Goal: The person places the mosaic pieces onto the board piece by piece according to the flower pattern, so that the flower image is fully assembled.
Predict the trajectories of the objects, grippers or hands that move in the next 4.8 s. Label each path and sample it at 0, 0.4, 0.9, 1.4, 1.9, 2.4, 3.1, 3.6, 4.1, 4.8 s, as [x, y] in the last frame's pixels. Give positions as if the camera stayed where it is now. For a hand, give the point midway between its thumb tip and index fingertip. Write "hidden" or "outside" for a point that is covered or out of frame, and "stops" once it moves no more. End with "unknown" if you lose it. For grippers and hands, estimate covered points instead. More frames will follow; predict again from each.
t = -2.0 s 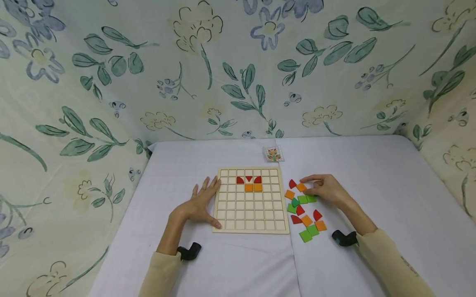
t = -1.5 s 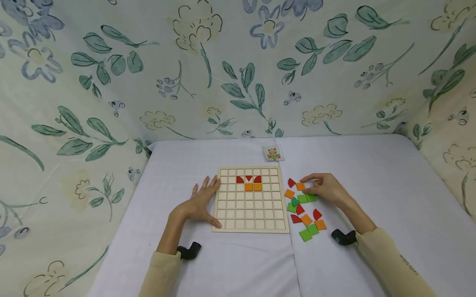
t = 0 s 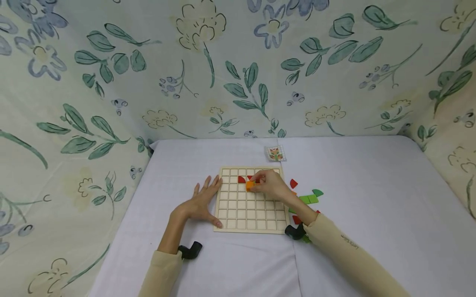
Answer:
right hand: [254, 187] [250, 188] [249, 189] [247, 189] [258, 184] [293, 180] [298, 195] [301, 191] [300, 193] [293, 188]

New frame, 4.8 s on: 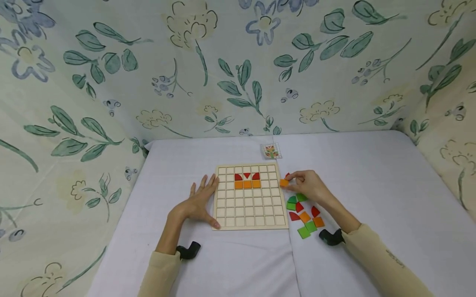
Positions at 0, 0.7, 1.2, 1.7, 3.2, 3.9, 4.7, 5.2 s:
orange square tile: [284, 183] [252, 191] [251, 192] stops
right hand: [290, 184] [257, 193] [256, 193] [254, 193] [291, 180] [316, 186] stops

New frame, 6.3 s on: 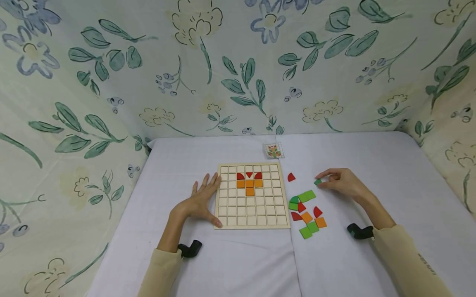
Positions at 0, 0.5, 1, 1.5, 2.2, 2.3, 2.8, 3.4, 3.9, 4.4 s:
teal quarter-circle tile: [318, 181] [320, 183] [319, 185] [318, 184] [309, 179] [301, 180] [264, 188] [260, 189] stops
right hand: [323, 183] [324, 185] [322, 186] [322, 186] [313, 180] [304, 182] [266, 190] [264, 191] [263, 190] [279, 182]

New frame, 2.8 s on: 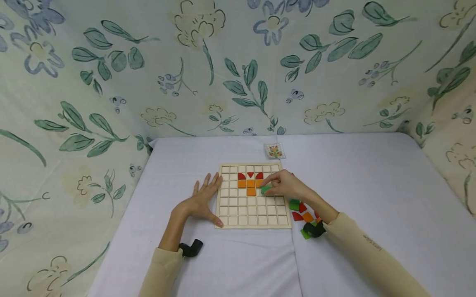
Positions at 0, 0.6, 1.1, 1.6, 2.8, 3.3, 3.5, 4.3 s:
right hand: [267, 191] [265, 192] [263, 192] [280, 183] [300, 202] [299, 199] [301, 198] [298, 195]

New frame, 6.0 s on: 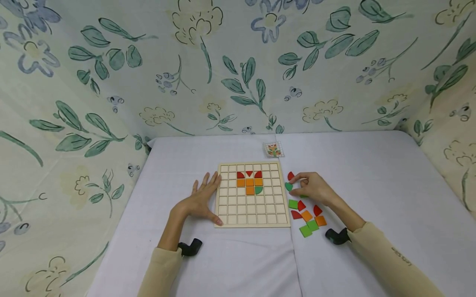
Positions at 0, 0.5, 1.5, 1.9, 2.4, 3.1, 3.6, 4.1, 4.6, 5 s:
teal quarter-circle tile: [289, 186] [289, 185] [248, 188] [242, 191] stops
right hand: [295, 189] [295, 187] [253, 190] [247, 193] [247, 193] [250, 191] [285, 183] [310, 185] [310, 194] [305, 201]

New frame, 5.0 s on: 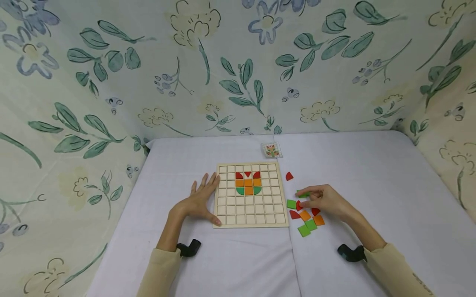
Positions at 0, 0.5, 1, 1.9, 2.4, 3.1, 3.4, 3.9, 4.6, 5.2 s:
light green square tile: [302, 195] [301, 193] [301, 194] [294, 190] [261, 196] [252, 199] stops
right hand: [303, 201] [307, 195] [308, 195] [299, 191] [265, 197] [257, 201] [256, 202] [254, 201] [295, 190] [305, 200]

